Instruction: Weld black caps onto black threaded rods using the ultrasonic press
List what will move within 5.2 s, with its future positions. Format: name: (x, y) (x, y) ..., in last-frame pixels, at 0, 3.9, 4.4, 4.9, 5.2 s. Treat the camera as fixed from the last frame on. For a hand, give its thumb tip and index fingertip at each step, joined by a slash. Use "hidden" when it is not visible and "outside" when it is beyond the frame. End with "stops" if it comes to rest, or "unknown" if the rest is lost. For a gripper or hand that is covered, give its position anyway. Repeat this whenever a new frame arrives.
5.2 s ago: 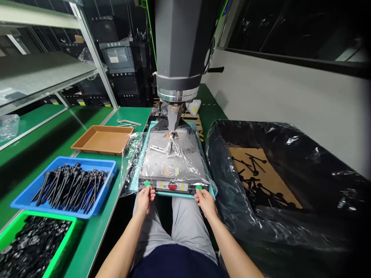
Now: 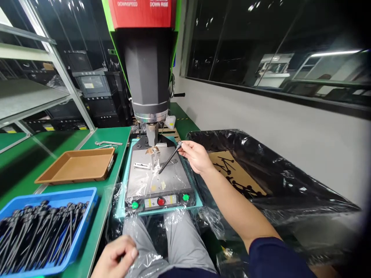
clear plastic film sheet: (159, 228) (145, 215) stops
small black cap: hidden (103, 251) (112, 243) (132, 215) (132, 220)
left hand: (136, 242)/(132, 256) (107, 251)/(104, 248) (116, 241)/(117, 236) (128, 216)/(130, 213) (129, 222)/(130, 220)

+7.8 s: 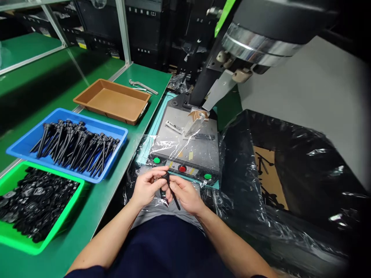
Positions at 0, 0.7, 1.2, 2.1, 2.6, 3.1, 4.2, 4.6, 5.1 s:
clear plastic film sheet: (177, 174) (176, 175) (177, 178) (179, 178) (176, 179) (187, 152) (187, 148) (188, 147) (193, 144)
black threaded rod: (173, 193) (233, 126) (201, 121) (196, 122) stops
small black cap: (166, 176) (252, 115) (213, 112) (204, 113) stops
left hand: (166, 181)/(166, 175) (182, 178)/(186, 166) (176, 186)/(181, 174) (177, 182)/(181, 175) (163, 143)/(162, 136) (161, 115)/(154, 118) (162, 106)/(160, 108) (161, 107)/(160, 107) (195, 106)/(197, 100)
right hand: (171, 182)/(164, 183) (250, 116)/(252, 109) (210, 115)/(213, 109) (203, 113)/(200, 110) (207, 137)/(205, 133) (229, 114)/(228, 116) (212, 110)/(211, 111) (225, 104)/(219, 101) (199, 120)/(196, 109)

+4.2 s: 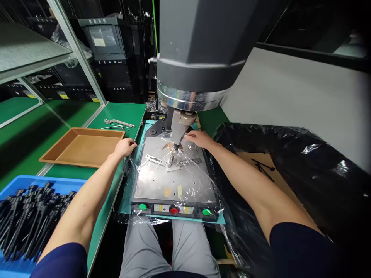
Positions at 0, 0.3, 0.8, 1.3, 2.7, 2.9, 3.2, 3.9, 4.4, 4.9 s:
left hand: (135, 145)/(134, 146) (134, 146)/(135, 145) (161, 146)/(163, 137) (175, 158)/(172, 148) (175, 160)/(176, 137) unknown
right hand: (186, 137)/(186, 138) (193, 133)/(188, 131) (172, 155)/(167, 144) (178, 160)/(171, 140) (191, 172)/(190, 144) (208, 200)/(199, 171) outside (204, 219)/(202, 221) (205, 215)/(204, 218) (204, 214)/(205, 219)

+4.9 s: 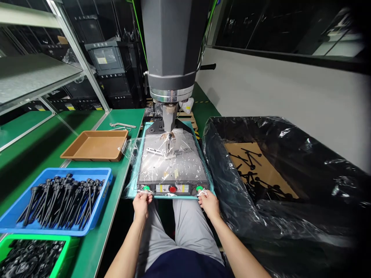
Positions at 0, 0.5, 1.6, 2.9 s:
clear plastic film sheet: (169, 164) (169, 165) (168, 173) (168, 214)
left hand: (149, 191)/(146, 193) (148, 193)/(145, 194) (128, 205)/(125, 204) (132, 253)/(134, 250)
right hand: (197, 189)/(199, 194) (199, 191)/(201, 193) (208, 194)/(207, 195) (211, 267)/outside

